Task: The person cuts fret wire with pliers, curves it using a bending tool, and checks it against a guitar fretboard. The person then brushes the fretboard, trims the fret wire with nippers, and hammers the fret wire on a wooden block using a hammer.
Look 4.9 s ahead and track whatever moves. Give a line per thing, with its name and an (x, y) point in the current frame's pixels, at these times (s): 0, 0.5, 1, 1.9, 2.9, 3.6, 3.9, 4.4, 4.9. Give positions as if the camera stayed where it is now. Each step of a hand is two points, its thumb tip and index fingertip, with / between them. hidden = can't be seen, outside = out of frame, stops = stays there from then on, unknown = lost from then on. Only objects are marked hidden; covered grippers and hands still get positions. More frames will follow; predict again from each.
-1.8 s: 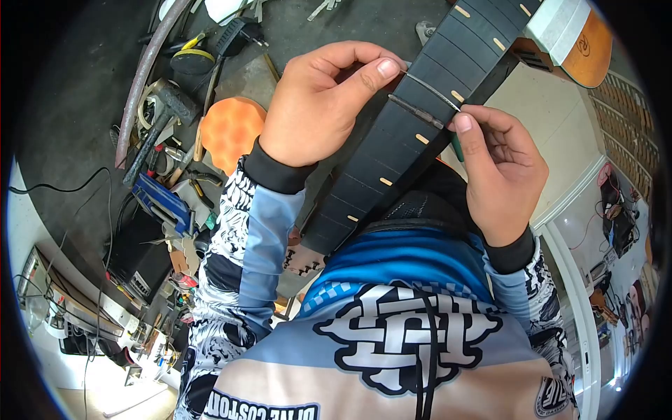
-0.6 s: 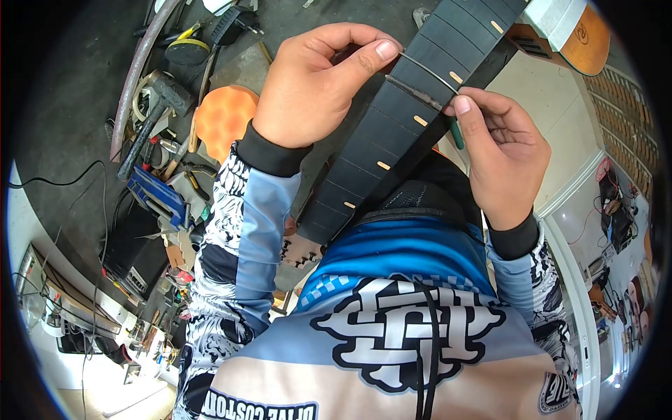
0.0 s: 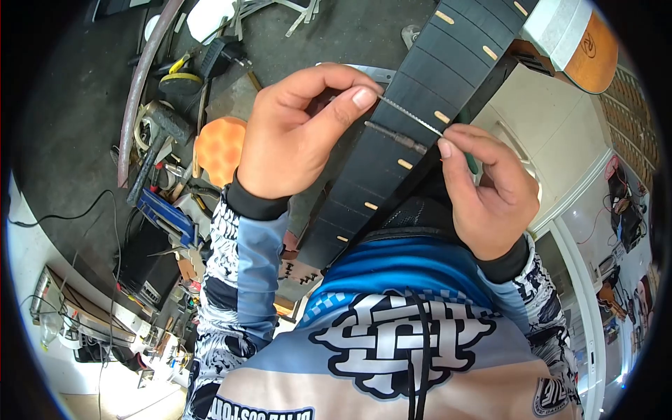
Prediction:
left hand: (368, 96)/(374, 90) (368, 100)/(373, 93) (369, 104)/(372, 93) (369, 110)/(372, 99) (368, 107)/(369, 99) (367, 104)/(368, 97) (371, 95)/(372, 89) (390, 100)/(380, 82) (320, 355)/(282, 359)
right hand: (445, 149)/(452, 136) (446, 151)/(451, 136) (446, 152)/(448, 138) (444, 157)/(452, 142) (443, 154)/(451, 140) (446, 142)/(446, 142) (445, 136)/(441, 144) (438, 133)/(435, 137) (429, 295)/(428, 278)

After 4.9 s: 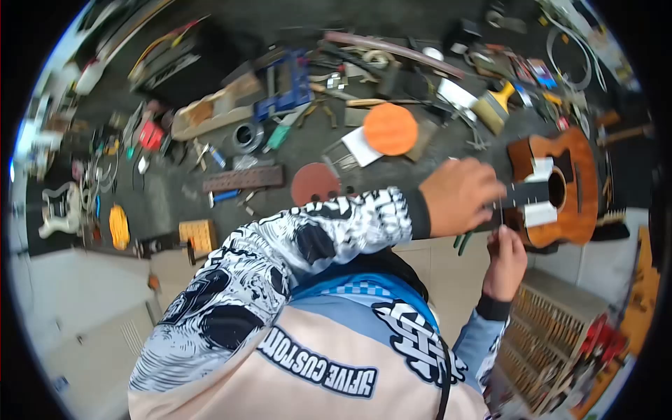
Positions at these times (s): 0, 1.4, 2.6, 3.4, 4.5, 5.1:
silver fret wire: hidden (239, 168) hidden (321, 157) (298, 257) hidden
left hand: (485, 216)/(496, 196) (241, 169)/(239, 165) (334, 156)/(332, 159) (312, 165)/(313, 156) (298, 267)/(296, 261) (484, 213)/(478, 208)
right hand: (501, 231)/(495, 232) (410, 276)/(410, 277) (438, 309)/(438, 309) (495, 303)/(493, 303) (533, 195)/(533, 184) (490, 98)/(505, 97)

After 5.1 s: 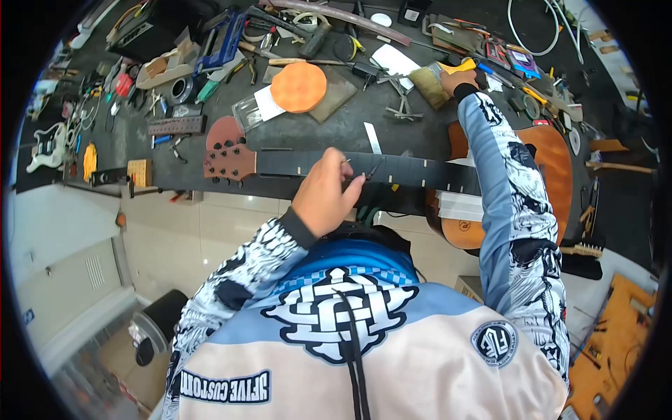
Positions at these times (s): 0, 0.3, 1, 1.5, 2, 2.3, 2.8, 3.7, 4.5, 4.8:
yellow-handled paintbrush: (443, 76) (441, 77) (445, 150) (459, 194) (386, 156) (361, 176) (348, 189) (472, 240) (496, 224) (450, 182)
dark metal screwdriver bit: (374, 169) (374, 169) hidden hidden hidden hidden hidden (377, 169) (392, 170) hidden
left hand: (355, 180)/(342, 171) (376, 174)/(364, 166) (374, 172)/(352, 153) (375, 171)/(354, 150) (267, 168)/(247, 171) (235, 178)/(218, 182) (208, 169)/(194, 172) (374, 190)/(380, 153) (392, 187)/(393, 154) (390, 187)/(389, 156)
right hand: (440, 71)/(464, 75) (433, 71)/(460, 78) (438, 167)/(452, 150) (441, 213)/(456, 195) (365, 167)/(390, 163) (342, 184)/(363, 175) (325, 194)/(342, 188) (457, 238)/(477, 231) (478, 220)/(494, 214) (437, 190)/(456, 182)

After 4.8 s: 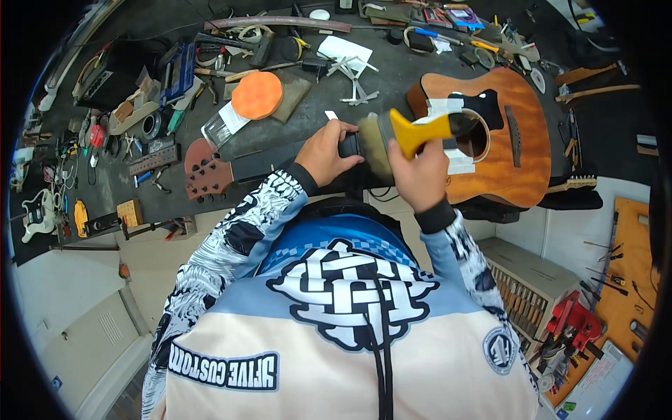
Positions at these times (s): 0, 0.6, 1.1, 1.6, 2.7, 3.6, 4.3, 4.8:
silver fret wire: hidden hidden hidden hidden hidden (282, 256) (301, 233) (270, 252)
yellow-handled paintbrush: (410, 134) (391, 145) (390, 151) (411, 171) (366, 61) (365, 69) stops
green and yellow handled nippers: (350, 173) (350, 173) (350, 173) (350, 173) (350, 173) (350, 173) (356, 163) (359, 158)
left hand: (359, 160)/(350, 131) (333, 167)/(320, 120) (280, 178)/(248, 155) (365, 165)/(356, 126) (361, 161)/(341, 139) (275, 266)/(294, 263) (295, 247)/(299, 237) (271, 268)/(272, 256)
right hand: (401, 146)/(417, 135) (373, 157)/(389, 146) (366, 161)/(379, 153) (408, 185)/(419, 165) (370, 59)/(380, 51) (292, 257)/(290, 241) (321, 226)/(323, 220) (340, 171)/(371, 153)

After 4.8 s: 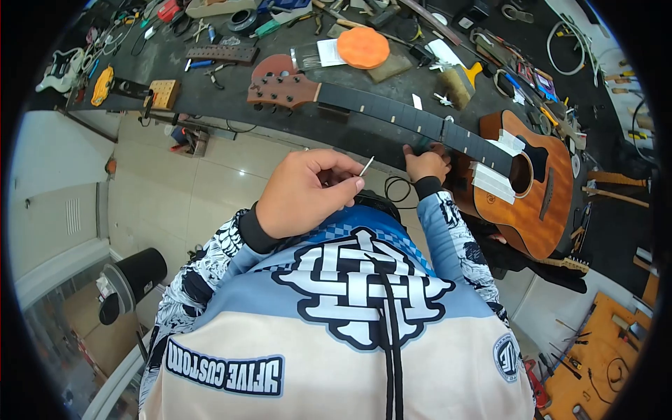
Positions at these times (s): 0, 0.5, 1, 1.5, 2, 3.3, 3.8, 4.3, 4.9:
silver fret wire: (364, 169) (326, 172) (340, 149) (348, 126) (458, 111) (299, 180) hidden hidden (299, 307)
green and yellow handled nippers: (427, 146) (444, 154) (440, 211) (453, 198) (540, 156) (342, 175) (284, 196) (336, 200) (327, 311)
left hand: (358, 185)/(360, 176) (315, 192)/(323, 171) (323, 167)/(335, 146) (343, 144)/(349, 136) (442, 115)/(449, 119) (305, 186)/(311, 182) (267, 206)/(269, 205) (287, 204)/(288, 201) (295, 311)/(295, 306)
right hand: (407, 149)/(438, 148) (429, 164)/(429, 167) (438, 250)/(431, 233) (472, 261)/(465, 249) (507, 278)/(525, 265) (367, 207)/(361, 207) (300, 222)/(290, 211) (329, 221)/(336, 195) (323, 330)/(320, 303)

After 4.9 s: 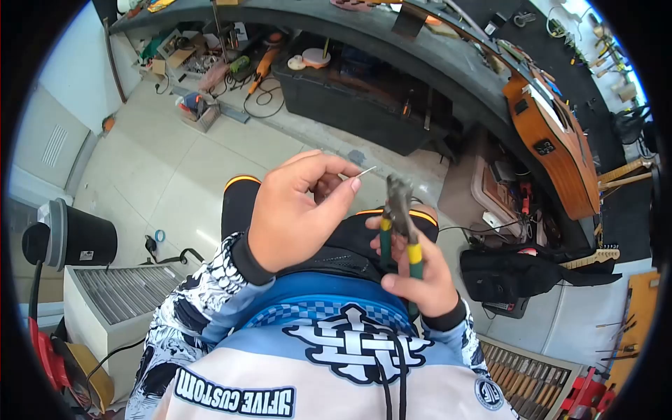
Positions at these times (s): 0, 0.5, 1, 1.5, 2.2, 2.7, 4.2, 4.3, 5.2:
silver fret wire: (362, 173) (339, 163) (342, 158) (333, 164) (326, 168) stops
green and yellow handled nippers: (401, 231) (387, 212) (385, 204) (380, 209) (378, 210) (379, 212) (377, 209) stops
left hand: (351, 185)/(352, 175) (331, 168)/(342, 152) (336, 163)/(346, 150) (329, 169)/(339, 155) (322, 172)/(334, 157) stops
right hand: (387, 280)/(388, 208) (380, 267)/(373, 197) (380, 255)/(371, 195) (375, 260)/(366, 199) (373, 262)/(364, 203) (375, 261)/(365, 204) (373, 258)/(362, 202) (373, 259)/(362, 202) (370, 256)/(359, 212)

